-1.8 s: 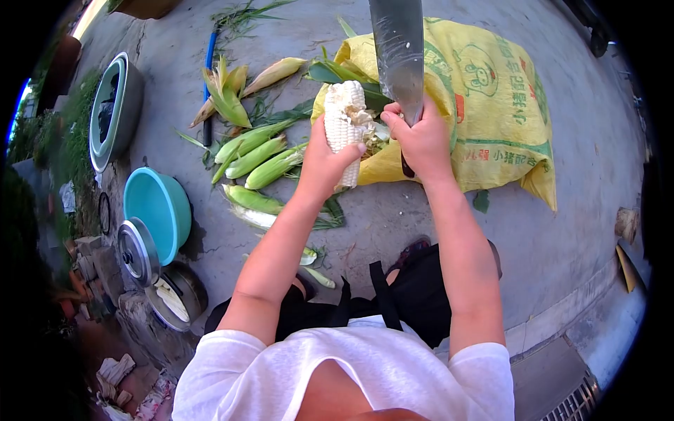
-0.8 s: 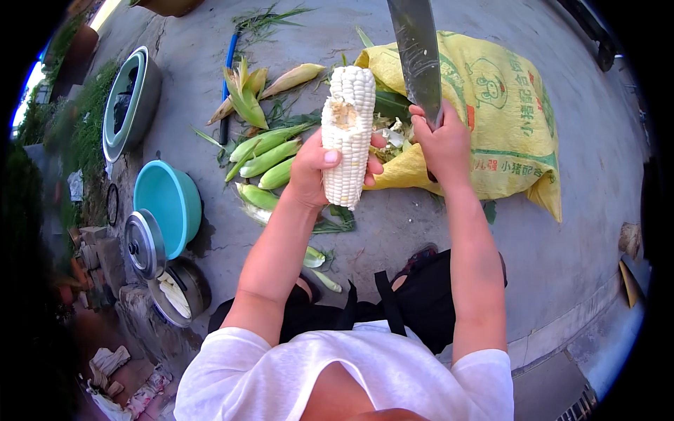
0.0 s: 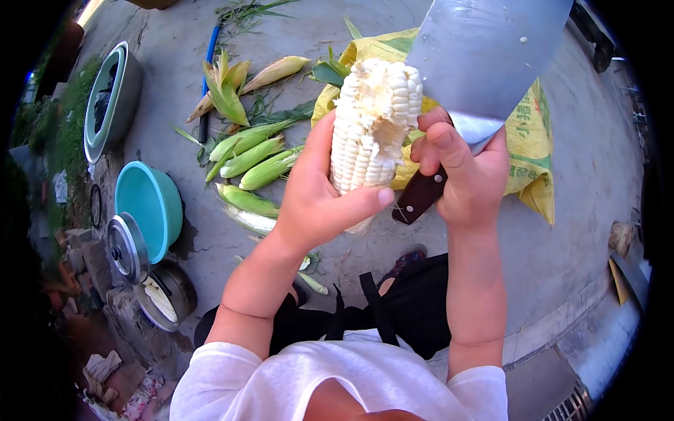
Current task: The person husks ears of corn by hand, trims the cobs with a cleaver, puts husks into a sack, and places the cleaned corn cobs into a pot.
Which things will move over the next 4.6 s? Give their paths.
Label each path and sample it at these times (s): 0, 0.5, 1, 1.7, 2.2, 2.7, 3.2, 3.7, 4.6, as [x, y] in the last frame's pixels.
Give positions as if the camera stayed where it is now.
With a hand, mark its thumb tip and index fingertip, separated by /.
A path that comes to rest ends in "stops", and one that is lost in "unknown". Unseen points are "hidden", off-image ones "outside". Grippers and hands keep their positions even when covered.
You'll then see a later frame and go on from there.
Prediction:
cleaver with dark handle: [479, 74] [454, 70] [456, 57] [457, 60] [449, 49] [407, 50] [335, 96] [236, 151] [180, 167]
white husked corn cob with a notch: [371, 137] [359, 117] [361, 124] [371, 111] [315, 137] [263, 151] [148, 246] [157, 316] [170, 282]
left hand: [390, 194]/[366, 112] [377, 156]/[344, 94] [374, 164]/[363, 99] [370, 146]/[335, 85] [276, 177]/[359, 112] [227, 174]/[297, 135] [137, 268]/[149, 229] [153, 325]/[152, 311] [172, 291]/[169, 282]
right hand: [430, 127]/[448, 106] [409, 122]/[430, 101] [417, 112]/[429, 102] [416, 115]/[430, 102] [418, 110]/[430, 101] [388, 110]/[399, 105] [344, 149]/[350, 145] [248, 180]/[261, 172] [195, 189]/[208, 189]

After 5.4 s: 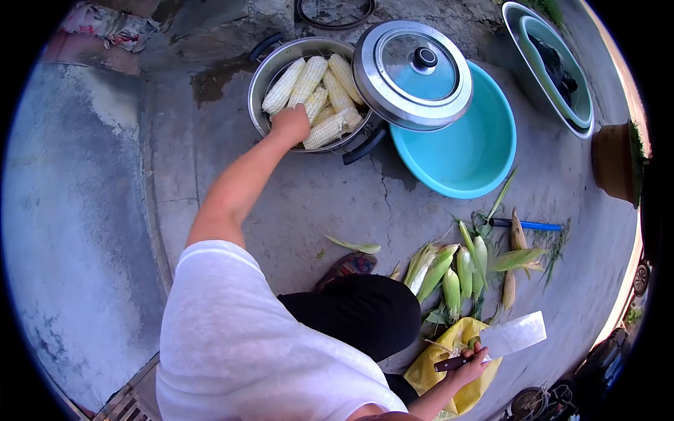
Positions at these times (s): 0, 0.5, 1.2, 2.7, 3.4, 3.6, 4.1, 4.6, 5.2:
cleaver with dark handle: [504, 339] [502, 340] [503, 338] [504, 143] [499, 142] [498, 148] stops
ear of corn with green husk: [451, 289] [451, 289] [451, 289] [451, 289] [451, 289] [451, 289] [451, 289] [461, 304] [482, 336]
left hand: [308, 127]/[297, 111] [323, 138]/[322, 120] [321, 137]/[324, 124] [533, 333]/[534, 349] [538, 318]/[527, 355] [524, 337]/[514, 363] [459, 285]/[466, 286] [450, 298]/[464, 287] [454, 340]/[483, 326]
right hand: [488, 348]/[486, 346] [486, 349]/[485, 346] [485, 346]/[482, 345] [482, 175]/[498, 155] [471, 184]/[496, 169] [448, 243]/[478, 231] [417, 324]/[434, 319] [436, 337]/[442, 332] [486, 345]/[484, 338]

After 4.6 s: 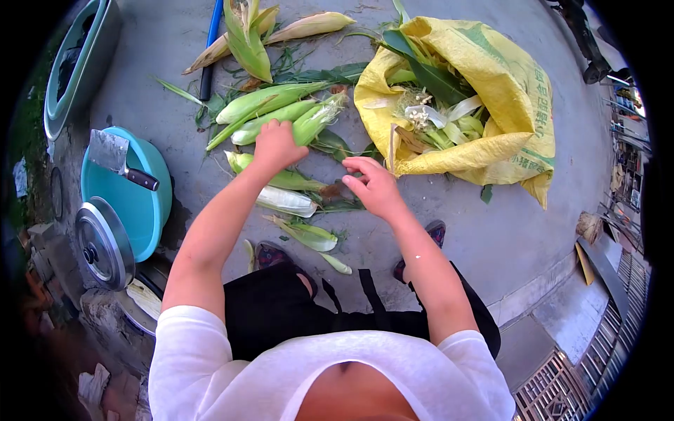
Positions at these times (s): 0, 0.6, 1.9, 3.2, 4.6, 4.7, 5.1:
ear of corn with green husk: [316, 120] [335, 107] [272, 118] [334, 129] [240, 124] [245, 118] [277, 127]
left hand: [298, 149]/[286, 123] [340, 166]/[307, 116] [264, 92]/[282, 98] [353, 146]/[321, 93] [193, 67]/[208, 72] [195, 61]/[212, 65] [224, 57]/[252, 49]
right hand: [347, 180]/[347, 163] [354, 95]/[348, 94] [336, 171]/[325, 176] [377, 93]/[349, 96] [380, 178]/[374, 207] [387, 159]/[376, 183] [313, 196]/[319, 138]

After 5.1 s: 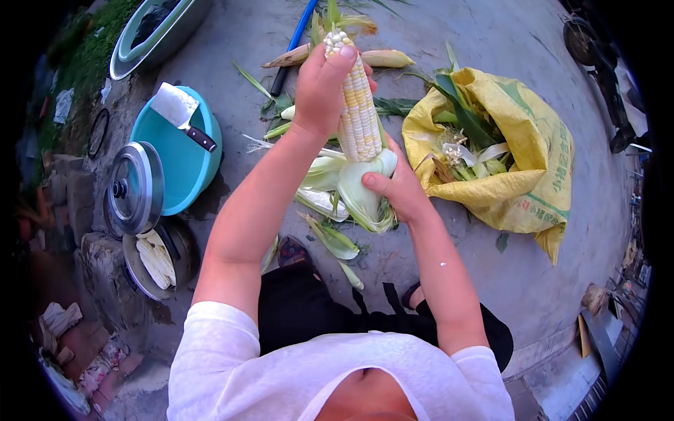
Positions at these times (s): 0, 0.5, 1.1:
ear of corn with green husk: [356, 111] [376, 116] [385, 141]
left hand: [341, 48]/[355, 52] [381, 57]/[388, 59] [390, 59]/[407, 82]
right hand: [367, 172]/[376, 138] [368, 192]/[357, 158] [363, 212]/[363, 184]

